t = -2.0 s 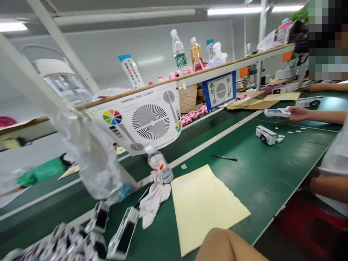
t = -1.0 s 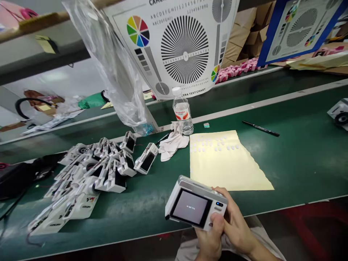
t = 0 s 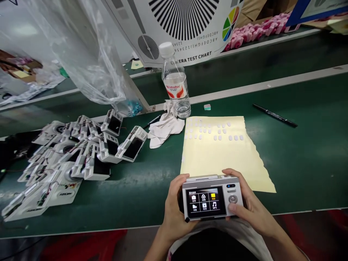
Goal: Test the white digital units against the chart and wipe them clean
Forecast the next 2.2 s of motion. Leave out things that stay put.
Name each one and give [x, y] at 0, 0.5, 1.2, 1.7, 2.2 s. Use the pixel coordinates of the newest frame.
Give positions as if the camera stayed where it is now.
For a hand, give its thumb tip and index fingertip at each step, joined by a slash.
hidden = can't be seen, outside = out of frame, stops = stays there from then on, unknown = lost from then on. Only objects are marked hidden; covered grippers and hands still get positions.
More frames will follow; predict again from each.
left hand: [203, 212]/[185, 180] [202, 206]/[185, 179] stops
right hand: [227, 199]/[223, 171] [224, 194]/[223, 169] stops

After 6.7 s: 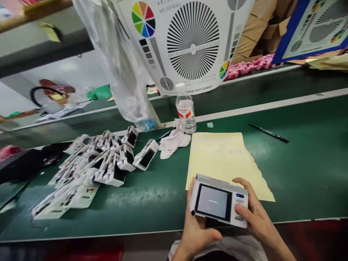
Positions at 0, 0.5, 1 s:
left hand: [221, 239]/[205, 183] [215, 220]/[196, 179] [218, 226]/[199, 187]
right hand: [235, 200]/[230, 181] [228, 211]/[225, 186] [231, 206]/[226, 185]

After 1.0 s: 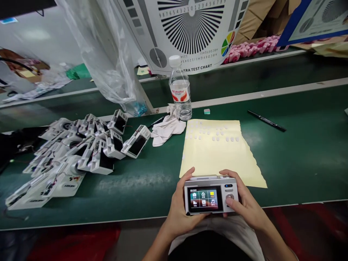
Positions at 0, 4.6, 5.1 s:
left hand: [209, 212]/[192, 176] [302, 145]/[313, 139] outside
right hand: [224, 194]/[220, 173] [289, 116]/[291, 114] unknown

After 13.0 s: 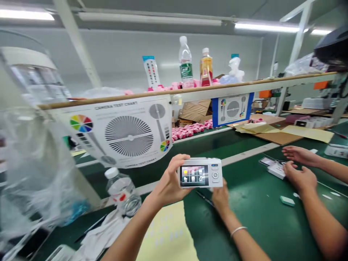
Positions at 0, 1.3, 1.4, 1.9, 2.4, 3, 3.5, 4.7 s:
white digital camera: [200, 173] [142, 188] [142, 188] [141, 189] [139, 191] [144, 187] [143, 187] [138, 195]
left hand: [195, 182]/[187, 162] [138, 199]/[119, 177] [137, 198]/[119, 178] [137, 200]/[116, 180] [135, 200]/[116, 183] [140, 198]/[124, 178] [139, 199]/[121, 179] [132, 205]/[105, 190]

